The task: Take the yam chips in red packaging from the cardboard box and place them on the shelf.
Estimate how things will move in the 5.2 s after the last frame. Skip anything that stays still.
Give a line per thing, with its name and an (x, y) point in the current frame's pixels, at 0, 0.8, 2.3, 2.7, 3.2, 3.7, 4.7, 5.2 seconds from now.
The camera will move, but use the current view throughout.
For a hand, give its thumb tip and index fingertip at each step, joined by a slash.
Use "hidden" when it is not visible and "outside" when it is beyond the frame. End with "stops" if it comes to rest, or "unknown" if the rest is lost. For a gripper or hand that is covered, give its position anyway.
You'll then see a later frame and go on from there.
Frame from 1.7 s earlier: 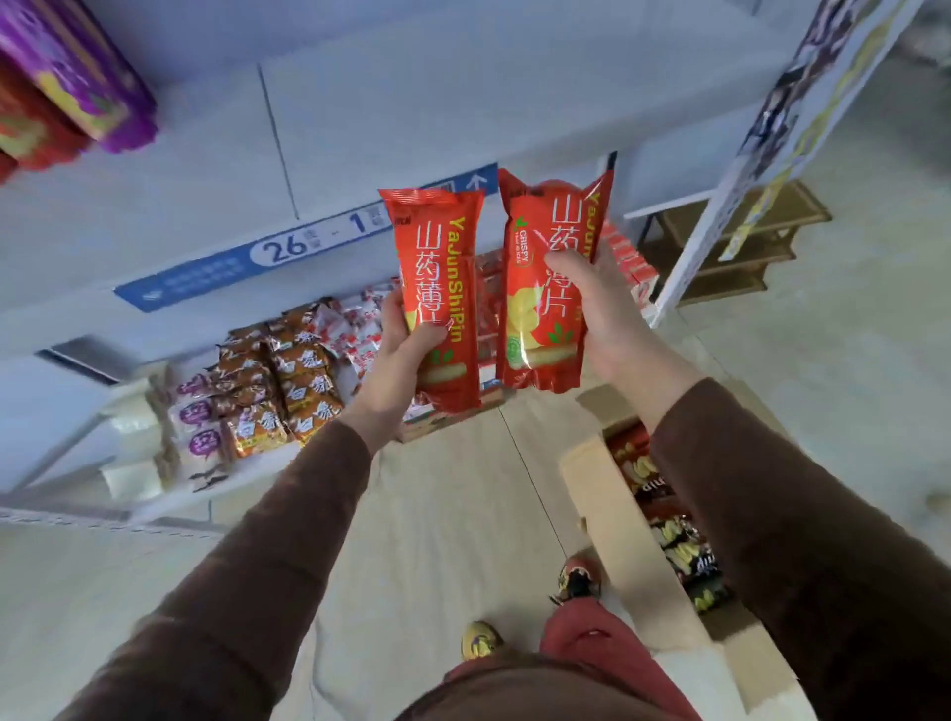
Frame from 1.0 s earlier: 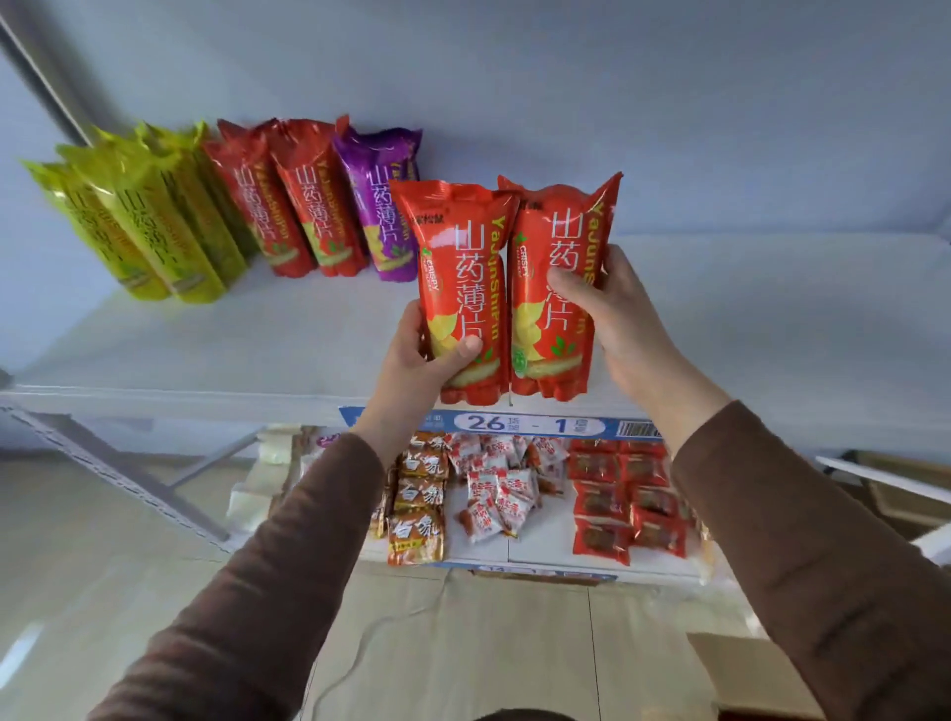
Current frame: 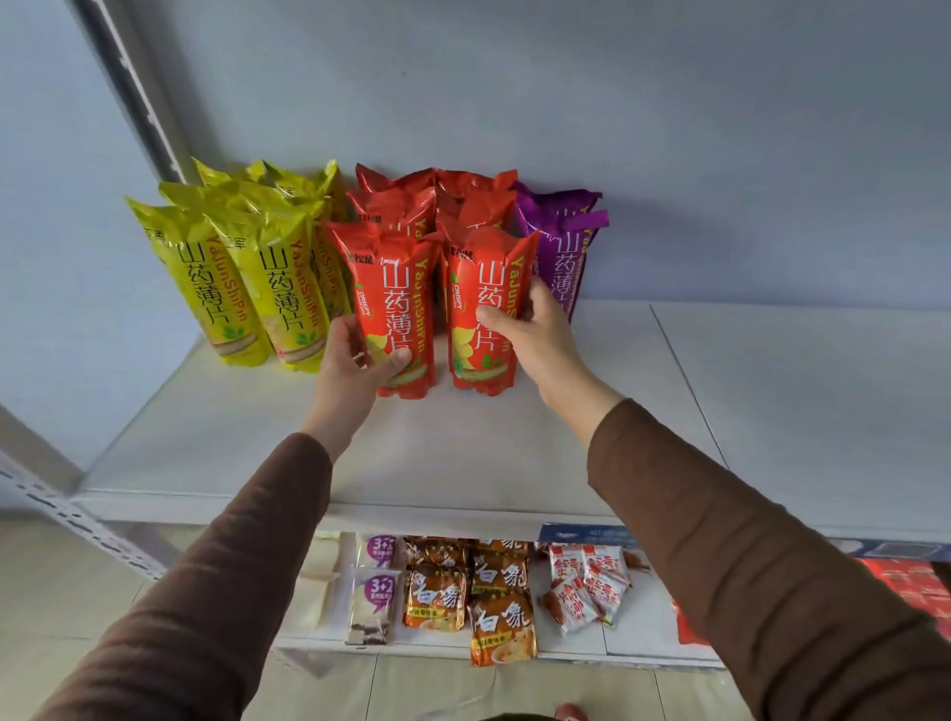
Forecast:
left hand: (408, 351)/(373, 327) (413, 331)/(378, 306) (404, 394)/(375, 340) (447, 434)/(433, 367) (602, 470)/(594, 402) outside outside outside
right hand: (475, 305)/(502, 278) (465, 295)/(496, 272) (480, 324)/(501, 293) (509, 358)/(533, 312) (688, 441)/(698, 390) outside outside outside

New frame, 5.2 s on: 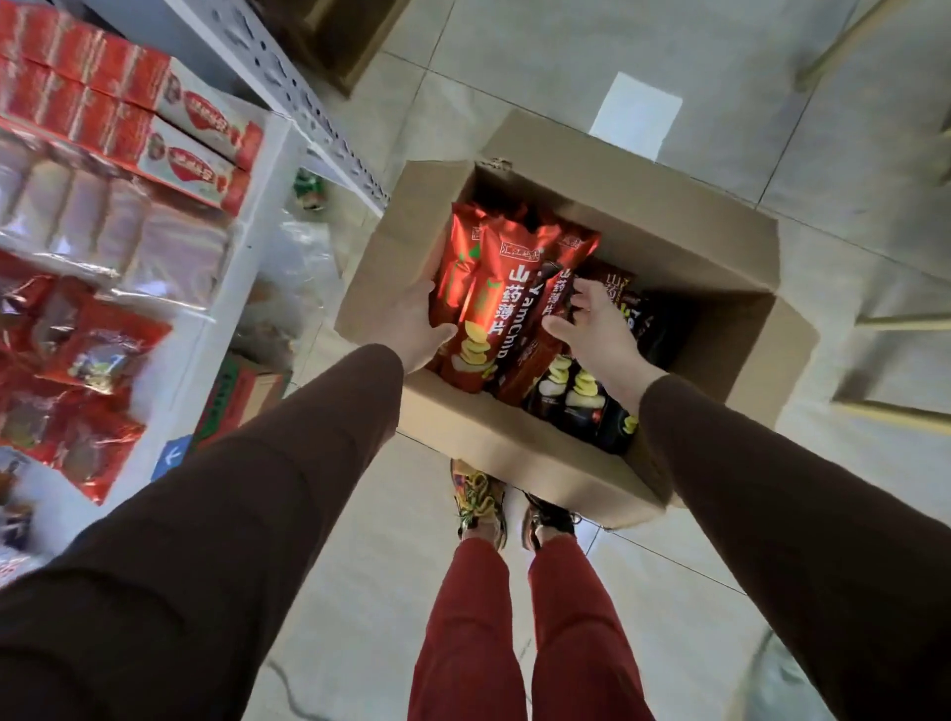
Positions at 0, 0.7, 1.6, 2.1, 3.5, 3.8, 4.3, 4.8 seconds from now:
tall red YamChip bag: (458, 268) (462, 270) (448, 275) outside hidden hidden hidden hidden
tall red YamChip bag: (498, 305) (500, 291) (555, 280) (177, 9) hidden hidden hidden hidden
left hand: (455, 324)/(433, 285) (448, 324)/(430, 306) (474, 338)/(455, 308) (153, 412)/(76, 296) unknown
right hand: (543, 316)/(575, 280) (497, 292)/(516, 275) (553, 270)/(567, 237) outside unknown

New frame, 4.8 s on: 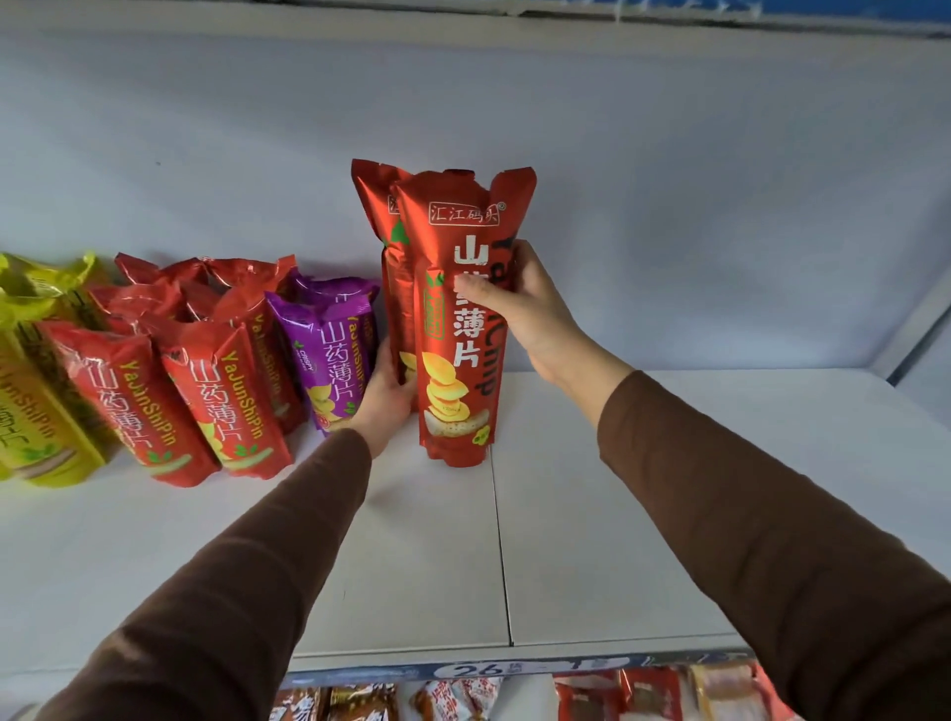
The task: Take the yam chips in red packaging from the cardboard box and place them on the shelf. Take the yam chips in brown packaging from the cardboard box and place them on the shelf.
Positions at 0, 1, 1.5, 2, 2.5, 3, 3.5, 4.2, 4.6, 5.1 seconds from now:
tall red YamChip bag: (397, 275) (409, 195) stops
tall red YamChip bag: (461, 315) (420, 326) (418, 330) (417, 319) stops
left hand: (429, 362)/(401, 329) (393, 452)/(379, 412) (396, 472)/(381, 416) (415, 490)/(408, 429) (531, 555)/(532, 486) outside outside outside outside outside
right hand: (456, 286)/(481, 257) (405, 288)/(434, 263) (405, 293)/(436, 268) (449, 398)/(488, 346) (597, 575)/(628, 499) outside outside outside outside outside

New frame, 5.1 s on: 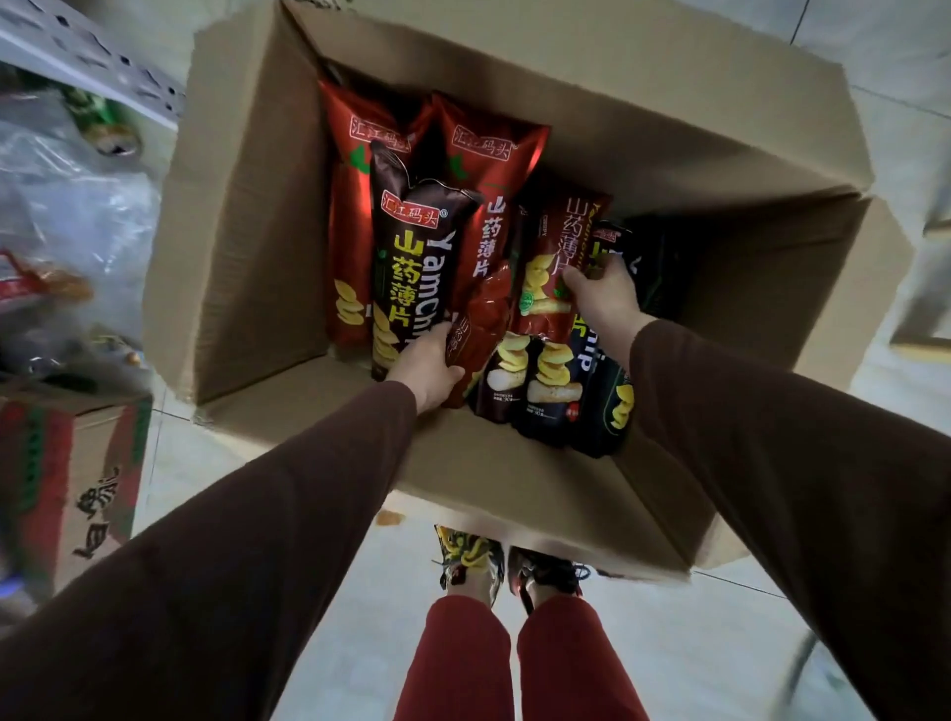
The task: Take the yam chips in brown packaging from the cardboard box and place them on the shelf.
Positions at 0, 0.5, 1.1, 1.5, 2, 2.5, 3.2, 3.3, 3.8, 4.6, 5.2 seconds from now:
small brown yam chip bag: (478, 330) (490, 331) (489, 354) (266, 452) hidden hidden hidden hidden hidden hidden hidden
small brown yam chip bag: (557, 263) (561, 258) (592, 275) (551, 284) hidden hidden hidden hidden hidden hidden hidden
left hand: (461, 365)/(450, 323) (481, 373)/(452, 336) (511, 387)/(471, 358) (346, 475)/(261, 371) unknown
right hand: (563, 266)/(589, 260) (543, 233)/(576, 228) (568, 258)/(601, 237) (450, 237)/(551, 176) unknown

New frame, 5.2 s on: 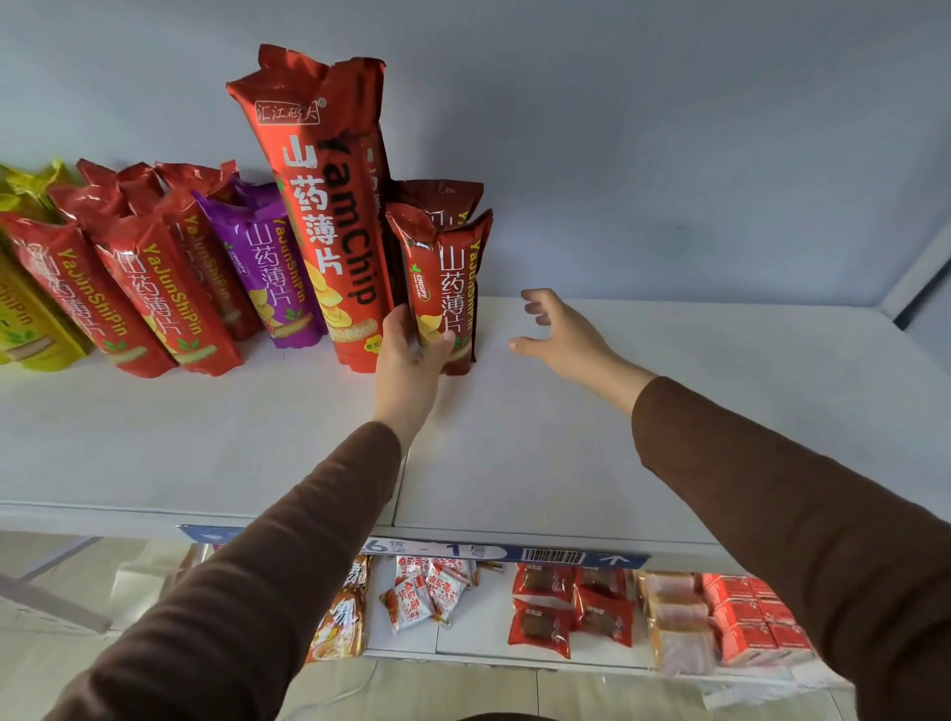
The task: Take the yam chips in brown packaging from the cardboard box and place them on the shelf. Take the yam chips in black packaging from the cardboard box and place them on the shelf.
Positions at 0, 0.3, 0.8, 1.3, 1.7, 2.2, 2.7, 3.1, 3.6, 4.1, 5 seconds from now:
left hand: (450, 330)/(411, 308) (459, 347)/(417, 328) (448, 344)/(411, 334) (430, 374)/(408, 353) (417, 419)/(411, 366) (430, 556)/(453, 483) outside outside outside outside outside
right hand: (510, 340)/(526, 294) (507, 359)/(510, 321) (504, 367)/(502, 330) (493, 376)/(495, 339) (479, 404)/(491, 357) (496, 599)/(528, 524) outside outside outside outside outside

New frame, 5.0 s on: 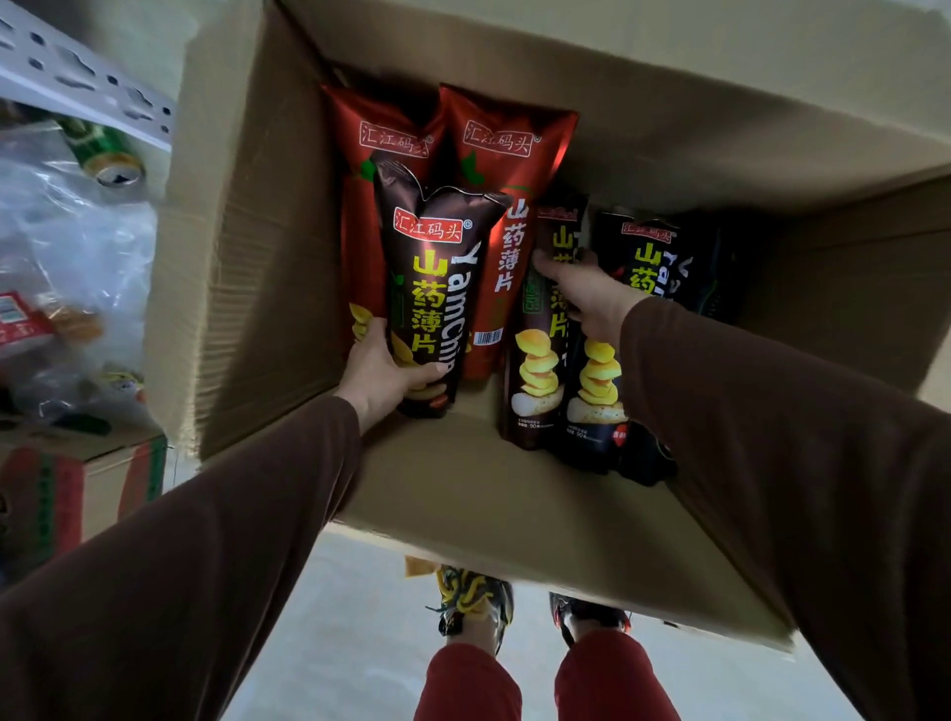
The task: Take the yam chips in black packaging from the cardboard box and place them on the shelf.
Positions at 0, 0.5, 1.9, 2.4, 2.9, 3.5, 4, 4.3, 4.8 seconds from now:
right hand: (528, 250)/(571, 255) (534, 272)/(562, 258) unknown

